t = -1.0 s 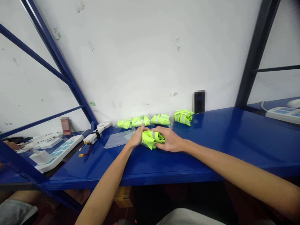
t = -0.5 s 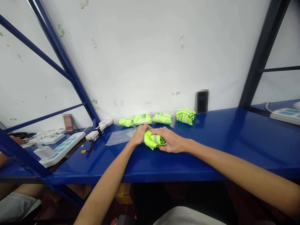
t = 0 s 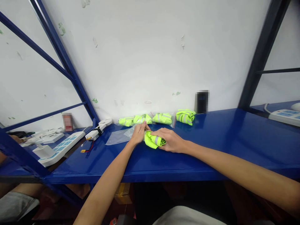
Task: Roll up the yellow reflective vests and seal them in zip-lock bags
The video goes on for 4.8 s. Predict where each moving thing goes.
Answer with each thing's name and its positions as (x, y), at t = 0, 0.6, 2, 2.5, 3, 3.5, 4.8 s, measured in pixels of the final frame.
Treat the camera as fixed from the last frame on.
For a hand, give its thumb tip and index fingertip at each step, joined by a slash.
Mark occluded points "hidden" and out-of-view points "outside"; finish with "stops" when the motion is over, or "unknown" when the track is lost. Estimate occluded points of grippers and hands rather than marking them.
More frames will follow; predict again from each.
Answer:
yellow reflective vest: (154, 140) (155, 136) (161, 130) (161, 129) (161, 128) (162, 128) (162, 125)
clear zip-lock bag: (139, 133) (144, 126) (156, 120) stops
left hand: (146, 121)/(152, 132) (142, 120)/(147, 126) (155, 126)/(155, 127) (154, 130)/(156, 123) (155, 129)/(156, 121) (155, 126)/(152, 120) (160, 129)/(160, 132)
right hand: (158, 145)/(149, 135) (160, 142)/(151, 131) (162, 134)/(156, 126) (164, 132)/(159, 124) (160, 129)/(157, 123) (161, 125)/(161, 119) (162, 124)/(162, 118)

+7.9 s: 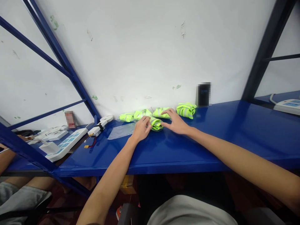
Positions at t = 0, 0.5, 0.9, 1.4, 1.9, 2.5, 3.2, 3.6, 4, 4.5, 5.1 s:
yellow reflective vest: (155, 124) (154, 127) (155, 124) (154, 123) (157, 122) (156, 118) (157, 117) (153, 123) (152, 128) (152, 130) (148, 127)
clear zip-lock bag: (153, 124) (154, 128) (155, 127) (155, 125) (158, 125) (158, 122) (159, 121) (156, 124) (158, 128) (159, 128) (155, 122)
left hand: (149, 124)/(151, 125) (157, 130)/(155, 119) (155, 127)/(158, 118) (156, 127)/(152, 115) (156, 127)/(151, 133) (161, 127)/(158, 131) (165, 128)/(163, 133) (172, 133)/(168, 138) (162, 107)/(163, 113) (164, 118)/(161, 116) (157, 115)/(155, 106)
right hand: (162, 124)/(161, 116) (160, 129)/(156, 124) (160, 125)/(158, 123) (157, 129)/(158, 123) (157, 128)/(161, 123) (162, 123)/(162, 123) (165, 124)/(165, 125) (168, 129)/(169, 129) (169, 122)/(166, 123) (173, 111)/(169, 112) (163, 122)/(165, 121)

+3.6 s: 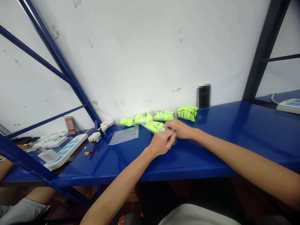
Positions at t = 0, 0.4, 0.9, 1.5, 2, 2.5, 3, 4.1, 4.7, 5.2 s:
yellow reflective vest: (154, 127) (153, 133) (153, 134) (150, 131) (152, 130) (152, 132) stops
left hand: (175, 137)/(171, 143) (163, 110)/(164, 116) (166, 122)/(163, 119) (158, 118)/(156, 109) (159, 115)/(159, 116) (157, 116)/(157, 115) (158, 115)/(160, 118) (158, 116)/(158, 118) (160, 118)/(161, 120) (163, 120)/(162, 122)
right hand: (170, 133)/(171, 133) (170, 125)/(167, 127) (174, 114)/(171, 115) (165, 125)/(167, 125) (166, 128)/(165, 119) (164, 123)/(165, 124) (164, 124)/(166, 127) (165, 125)/(167, 128) (165, 125)/(167, 127) (164, 122)/(163, 124)

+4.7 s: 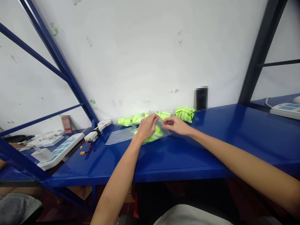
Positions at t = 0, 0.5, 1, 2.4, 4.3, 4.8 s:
yellow reflective vest: (150, 133) (150, 134) (150, 134) (150, 133) (149, 109) (149, 109)
clear zip-lock bag: (156, 130) (155, 131) (155, 131) (155, 130) (150, 108) (150, 108)
yellow reflective vest: (185, 114) (185, 114) (185, 114) (185, 114) (184, 117) (176, 135)
right hand: (162, 126)/(164, 128) (161, 123)/(160, 125) (162, 124)/(162, 127) (165, 132)/(168, 133) (180, 119)/(179, 113) (177, 141)/(167, 131)

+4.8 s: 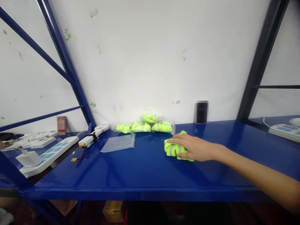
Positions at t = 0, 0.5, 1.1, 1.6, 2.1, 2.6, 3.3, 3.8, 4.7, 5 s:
yellow reflective vest: (177, 148) (158, 147) (159, 169) (162, 163) (168, 168) (170, 170) (174, 171) (175, 172) (171, 172) (171, 174)
right hand: (178, 154)/(168, 142) (168, 178)/(160, 176) (171, 157)/(159, 148) (168, 139)/(163, 132) (171, 129)/(164, 131) (169, 134)/(165, 124) (173, 126)/(172, 127) (167, 135)/(165, 125) (162, 127)/(164, 113) (166, 131)/(158, 124)

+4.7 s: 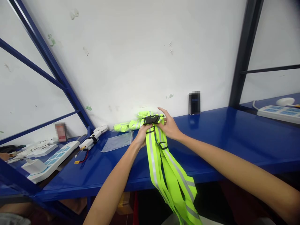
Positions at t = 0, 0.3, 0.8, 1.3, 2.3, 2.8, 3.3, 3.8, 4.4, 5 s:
yellow reflective vest: (167, 162) (168, 164) (168, 164) (165, 162) (165, 161) (164, 160) (163, 158) (156, 157) (156, 153) (159, 148)
left hand: (153, 124)/(154, 123) (155, 127)/(154, 123) (151, 126)/(151, 124) (148, 121)/(153, 119) (152, 125)/(147, 117) (151, 124)/(145, 117) (154, 126)/(147, 118) (153, 127)/(148, 121) (152, 126)/(147, 117) (155, 128)/(153, 121)
right hand: (156, 123)/(157, 109) (160, 126)/(152, 120) (156, 126)/(151, 117) (158, 123)/(159, 114) (159, 124)/(155, 118) (159, 121)/(157, 117) (161, 122)/(161, 118) (157, 122)/(159, 124) (162, 126)/(163, 115) (161, 127)/(158, 115)

